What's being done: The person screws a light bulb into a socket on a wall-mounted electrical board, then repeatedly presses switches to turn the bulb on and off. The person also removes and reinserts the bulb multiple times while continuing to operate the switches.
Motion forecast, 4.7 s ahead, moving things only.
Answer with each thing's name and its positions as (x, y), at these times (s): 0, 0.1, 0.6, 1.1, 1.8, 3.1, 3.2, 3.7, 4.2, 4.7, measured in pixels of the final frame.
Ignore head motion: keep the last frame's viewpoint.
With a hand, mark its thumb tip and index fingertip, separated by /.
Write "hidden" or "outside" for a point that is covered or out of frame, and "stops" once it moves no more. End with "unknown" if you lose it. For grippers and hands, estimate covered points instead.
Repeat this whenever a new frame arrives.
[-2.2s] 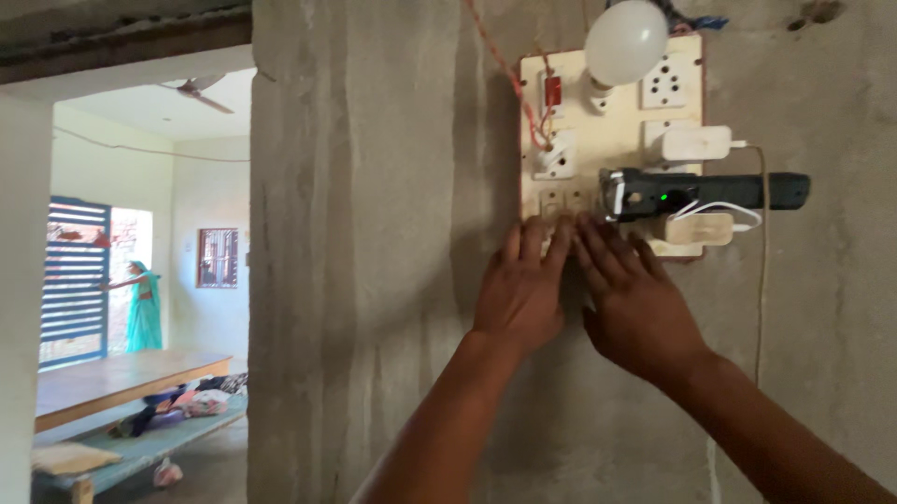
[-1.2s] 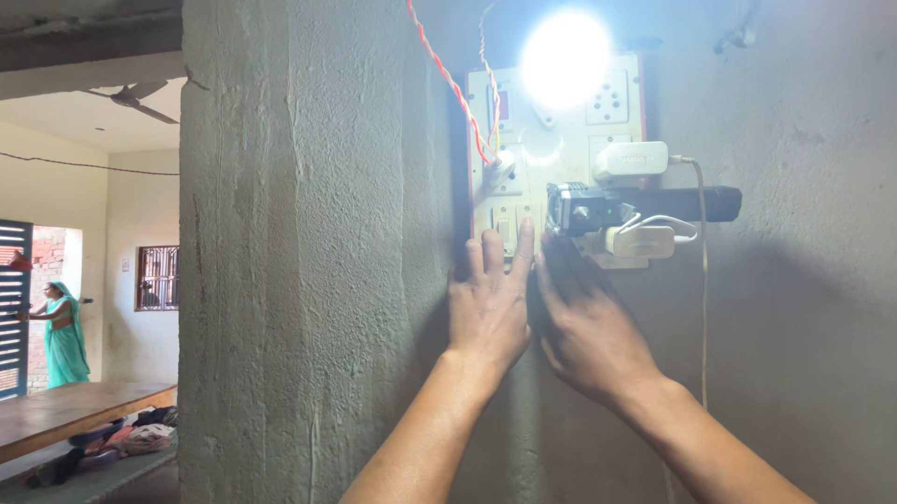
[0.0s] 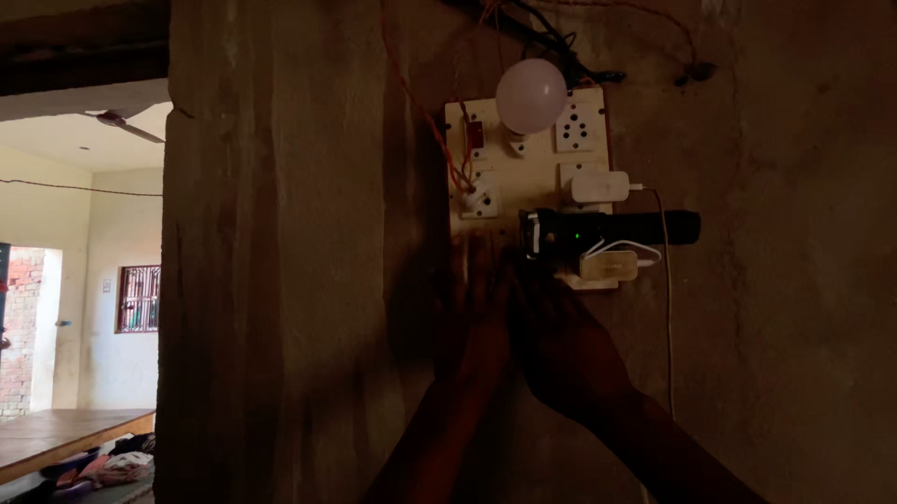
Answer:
white light bulb: (531, 95) (531, 95) (531, 95) (531, 95) (531, 95) (531, 95) (531, 95) (531, 95) (546, 88) (544, 71)
left hand: (513, 302)/(509, 242) (511, 307)/(504, 241) (484, 350)/(475, 255) (481, 331)/(484, 243) (482, 370)/(485, 264) (472, 335)/(476, 258) (475, 333)/(478, 257) (519, 162)/(504, 93) (550, 124)/(529, 67) (555, 108)/(536, 34)
right hand: (520, 332)/(509, 275) (525, 338)/(516, 279) (527, 354)/(514, 274) (528, 354)/(517, 275) (527, 354)/(517, 277) (518, 273)/(507, 196) (537, 249)/(524, 182) (544, 140)/(545, 45) (550, 138)/(566, 49) (551, 159)/(571, 33)

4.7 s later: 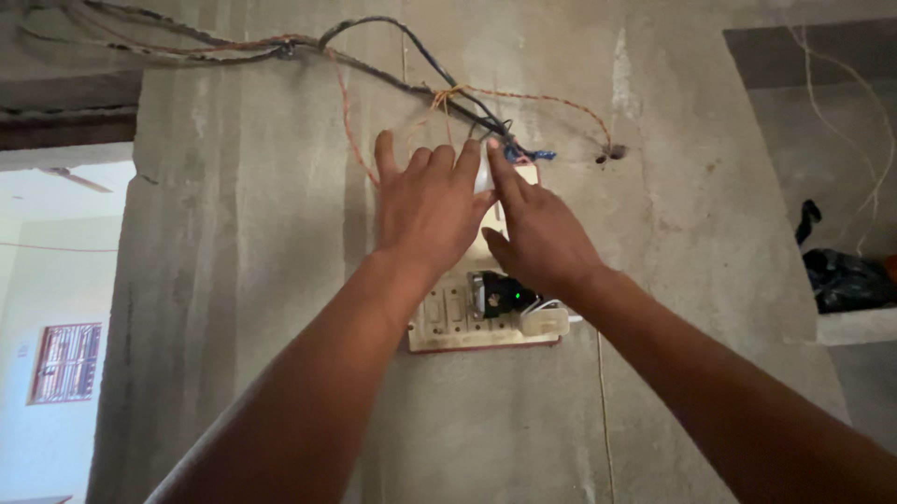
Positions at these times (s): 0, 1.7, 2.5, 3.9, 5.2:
right hand: (491, 238)/(501, 140) (495, 249)/(525, 165) (487, 244)/(509, 164) (487, 241)/(518, 155) (482, 248)/(508, 160)

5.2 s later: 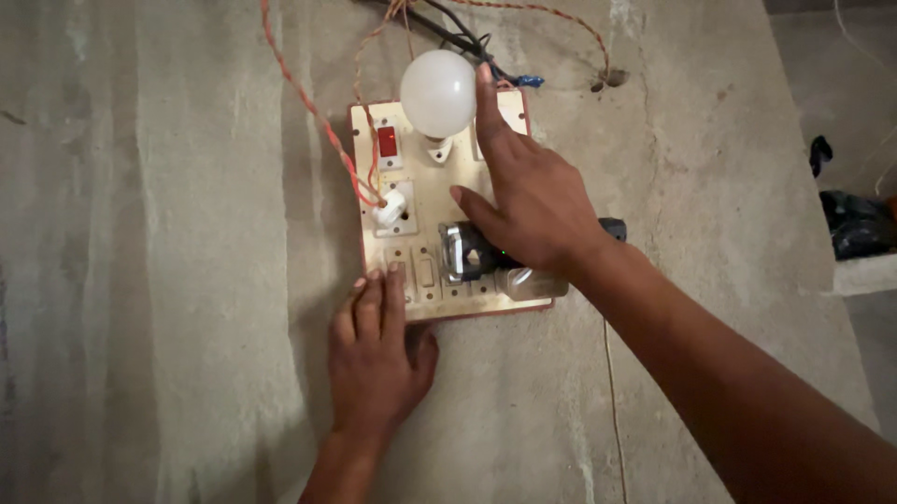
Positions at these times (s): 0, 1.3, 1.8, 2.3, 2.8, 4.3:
left hand: (425, 330)/(392, 266) (430, 329)/(404, 264) (402, 331)/(420, 270) (414, 331)/(414, 266) (409, 330)/(412, 268) (402, 366)/(400, 268)
right hand: (458, 196)/(494, 68) (461, 195)/(491, 68) (453, 189)/(487, 74) (451, 190)/(481, 69) (463, 185)/(479, 86) (452, 200)/(487, 96)

